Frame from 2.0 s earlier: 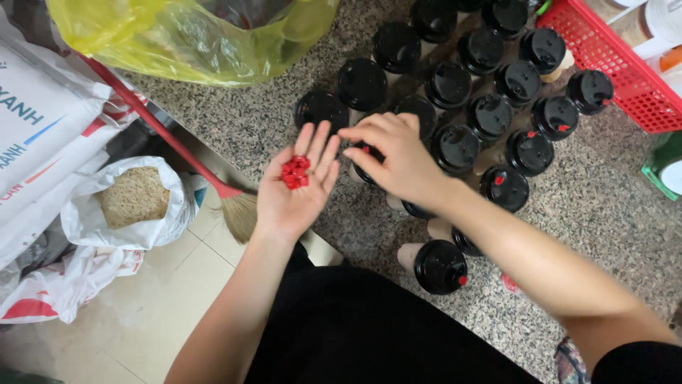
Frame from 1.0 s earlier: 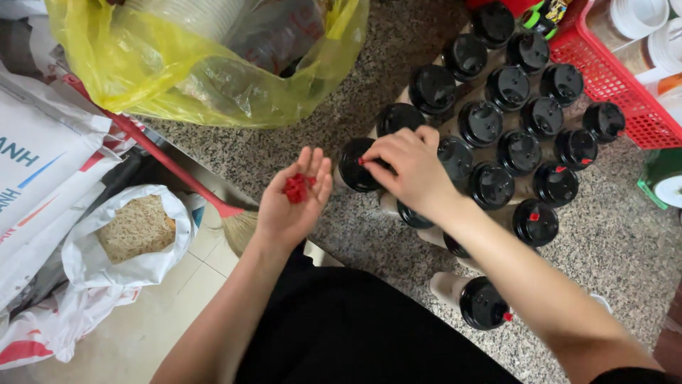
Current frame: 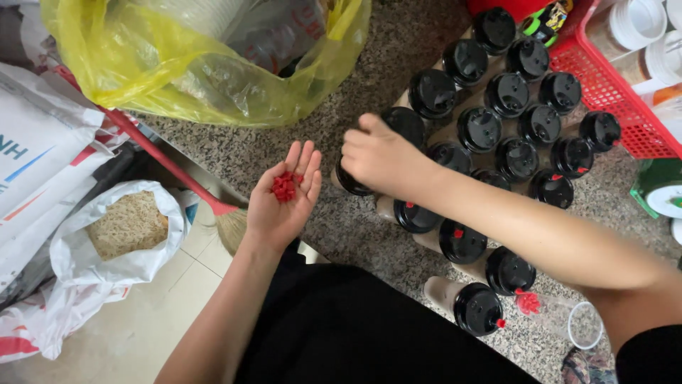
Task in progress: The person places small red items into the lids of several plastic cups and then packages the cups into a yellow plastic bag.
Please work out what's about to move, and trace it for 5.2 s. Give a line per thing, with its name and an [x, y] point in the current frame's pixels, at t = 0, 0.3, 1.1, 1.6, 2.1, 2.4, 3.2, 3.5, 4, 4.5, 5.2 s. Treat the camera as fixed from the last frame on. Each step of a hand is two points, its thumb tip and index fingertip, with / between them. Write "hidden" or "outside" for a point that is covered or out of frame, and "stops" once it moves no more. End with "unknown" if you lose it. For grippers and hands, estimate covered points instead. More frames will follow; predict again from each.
handful of red stoppers: [285, 187] [288, 173] [339, 156] [292, 157] [285, 166] [291, 169] [382, 171] [368, 162] [350, 165] [352, 167] [401, 184]
red lid stopper: hidden hidden [357, 144] [391, 113] [385, 109] [382, 111] [397, 110] stops
red lid stopper: hidden hidden hidden hidden hidden hidden [419, 154] [458, 141] [436, 143] [435, 142] [463, 145]
left hand: [283, 164]/[297, 141] [288, 149]/[306, 127] [338, 126]/[368, 109] [293, 131]/[314, 105] [284, 140]/[304, 113] [291, 142]/[311, 115] [391, 141]/[424, 135] [378, 134]/[408, 121] [356, 136]/[384, 120] [360, 139]/[388, 124] [415, 162]/[445, 156]
right hand: [359, 167]/[362, 166] [370, 163]/[359, 140] [368, 160]/[369, 152] [399, 113]/[401, 110] [393, 105]/[391, 110] [388, 108]/[387, 109] [419, 165]/[423, 157] [466, 141]/[463, 141] [448, 147]/[440, 142] [445, 151]/[436, 140] [420, 198]/[424, 181]

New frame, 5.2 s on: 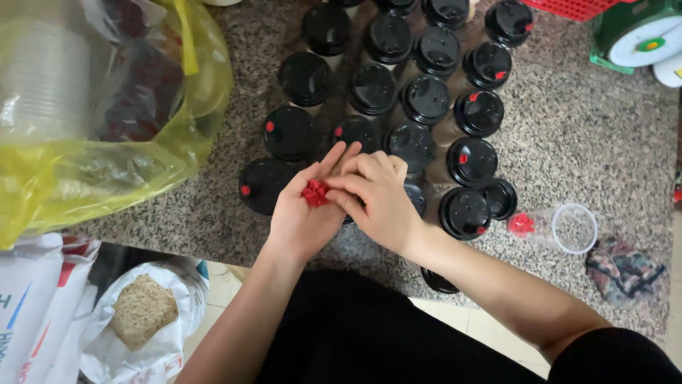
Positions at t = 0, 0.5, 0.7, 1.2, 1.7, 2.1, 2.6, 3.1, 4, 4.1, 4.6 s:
handful of red stoppers: [314, 193] [334, 192] [338, 190] [319, 190] [313, 191] [323, 193] [369, 200] [373, 218] [339, 246] [340, 247] [345, 242]
red lid stopper: hidden [345, 192] [354, 188] [414, 134] [404, 134] [400, 135] [403, 130] stops
red lid stopper: hidden hidden hidden hidden hidden hidden [411, 191] [428, 209] [410, 87] [413, 85] [425, 80]
left hand: [316, 166]/[345, 143] [337, 166]/[367, 145] [339, 163]/[367, 144] [323, 164]/[343, 143] [312, 165]/[331, 143] [322, 168]/[339, 146] [366, 172]/[393, 149] [370, 190]/[383, 169] [327, 227]/[333, 234] [328, 228]/[335, 235] [327, 224]/[341, 215]
right hand: [333, 202]/[329, 184] [348, 204]/[349, 188] [356, 199]/[362, 190] [419, 135]/[419, 131] [408, 134]/[408, 133] [416, 138]/[403, 133] [401, 195]/[394, 182] [415, 200]/[416, 195] [404, 80]/[403, 80] [408, 77]/[403, 80] [403, 85]/[396, 60]

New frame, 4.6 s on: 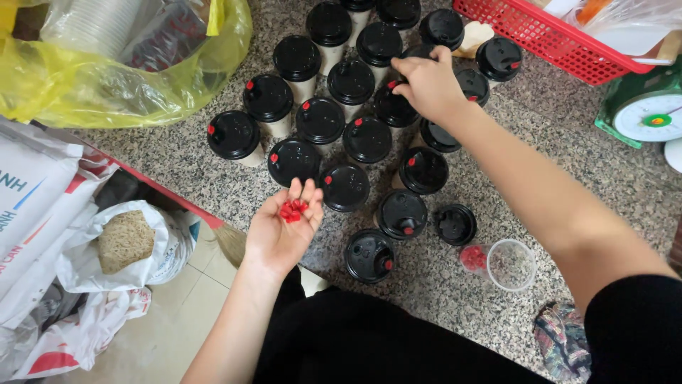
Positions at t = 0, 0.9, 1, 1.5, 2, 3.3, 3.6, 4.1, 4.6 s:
handful of red stoppers: [292, 210] [324, 139] [312, 130] [259, 105] [263, 97] [280, 104] [280, 110] [273, 106] [258, 102]
red lid stopper: hidden [385, 121] [389, 106] [373, 68] [369, 73] [357, 65] stops
red lid stopper: hidden hidden hidden hidden hidden hidden [277, 87] [305, 76] [323, 59]
left hand: [283, 190]/[294, 185] [332, 117]/[355, 108] [318, 106]/[339, 96] [260, 78]/[289, 69] [267, 74]/[291, 60] [282, 75]/[312, 66] [281, 82]/[311, 76] [276, 77]/[307, 74] [260, 77]/[287, 65]
right hand: [393, 92]/[392, 68] [386, 128]/[393, 109] [389, 115]/[390, 105] [380, 73]/[382, 67] [376, 76]/[376, 75] [283, 95]/[284, 73] [281, 103]/[283, 86] [312, 72]/[310, 67] [331, 56]/[331, 58]

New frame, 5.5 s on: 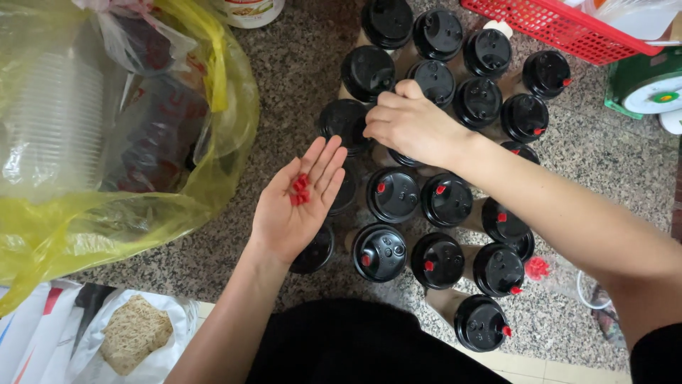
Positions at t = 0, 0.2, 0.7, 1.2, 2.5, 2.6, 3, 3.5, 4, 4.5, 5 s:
handful of red stoppers: [299, 190] [303, 190] [337, 188] [316, 196] [308, 200] [310, 200] [312, 199] [342, 181] [363, 203] [341, 211] [342, 212]
red lid stopper: hidden hidden [345, 174] [400, 84] [384, 89] stops
red lid stopper: hidden hidden hidden hidden hidden hidden hidden hidden [409, 182] [444, 111] [437, 112]
left hand: [294, 160]/[324, 137] [298, 160]/[326, 138] [330, 151]/[366, 137] [313, 158]/[347, 138] [304, 164]/[337, 142] [306, 165]/[338, 144] [309, 162]/[341, 141] [337, 142]/[373, 127] [369, 162]/[404, 153] [346, 171]/[377, 156] [347, 173]/[376, 158]
right hand: [378, 140]/[369, 136] [375, 143]/[366, 138] [351, 186]/[345, 164] [398, 94]/[402, 83] [394, 89]/[388, 85] [393, 94]/[388, 89] [389, 91]/[383, 86] [374, 184]/[367, 162] [403, 193]/[409, 186] [445, 113]/[447, 112] [438, 113]/[442, 116]

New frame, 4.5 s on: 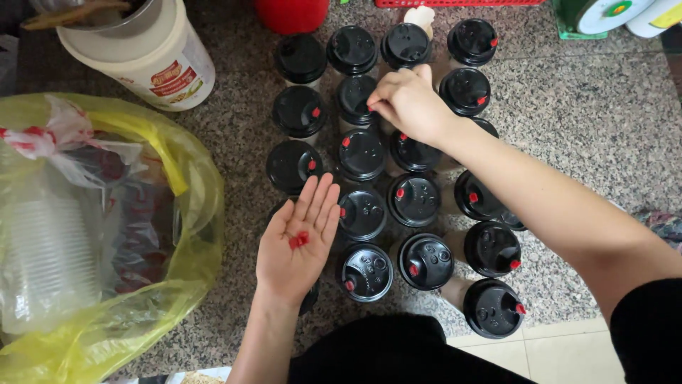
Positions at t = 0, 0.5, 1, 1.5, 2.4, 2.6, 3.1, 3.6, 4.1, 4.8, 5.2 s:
handful of red stoppers: [298, 240] [301, 240] [316, 222] hidden hidden hidden hidden hidden hidden hidden hidden
red lid stopper: hidden hidden hidden [352, 206] [409, 107] [410, 109] stops
red lid stopper: hidden hidden hidden [331, 222] [303, 237] [307, 238] [316, 235] [343, 224] [404, 93] [404, 58] [414, 54]
left hand: [290, 202]/[315, 177] [292, 204]/[317, 178] [306, 184]/[335, 161] [329, 184]/[358, 162] [299, 199]/[322, 173] [304, 200]/[326, 176] [314, 197]/[337, 173] [334, 184]/[371, 167] [315, 182]/[343, 161] [297, 195]/[324, 173] [297, 197]/[323, 174]
right hand: [374, 108]/[376, 107] [368, 111]/[374, 112] [334, 240]/[319, 216] [357, 218]/[355, 210] [415, 107]/[415, 104] [416, 109]/[417, 109] [412, 122]/[414, 94] [355, 234]/[344, 220] [411, 101]/[404, 94] [406, 56]/[416, 57] [415, 55]/[420, 53]

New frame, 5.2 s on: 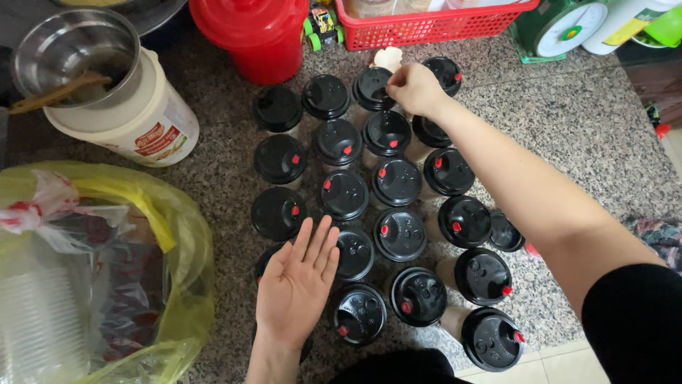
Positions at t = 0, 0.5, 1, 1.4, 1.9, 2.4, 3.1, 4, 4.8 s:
clear plastic cup: [590, 236] [590, 236] [590, 236] [590, 236] [590, 236] [590, 236] [590, 236] [574, 208] [589, 223]
batch of spare red stoppers: [532, 249] [532, 249] [532, 249] [532, 249] [532, 249] [532, 249] [532, 249] [493, 210] [532, 194]
left hand: [288, 244]/[312, 217] [285, 244]/[310, 217] [271, 240]/[296, 211] [266, 241]/[290, 211] [256, 252]/[280, 216] [278, 270]/[301, 236] [502, 242]/[526, 223] [593, 215]/[539, 183] [593, 273]/[542, 220]
right hand: [389, 90]/[394, 89] [391, 87]/[392, 86] [384, 95]/[385, 93] [383, 95]/[385, 94] [389, 92]/[385, 91] [432, 102]/[431, 80] [529, 242]/[572, 196] [556, 173]/[536, 173] [565, 160]/[565, 177]

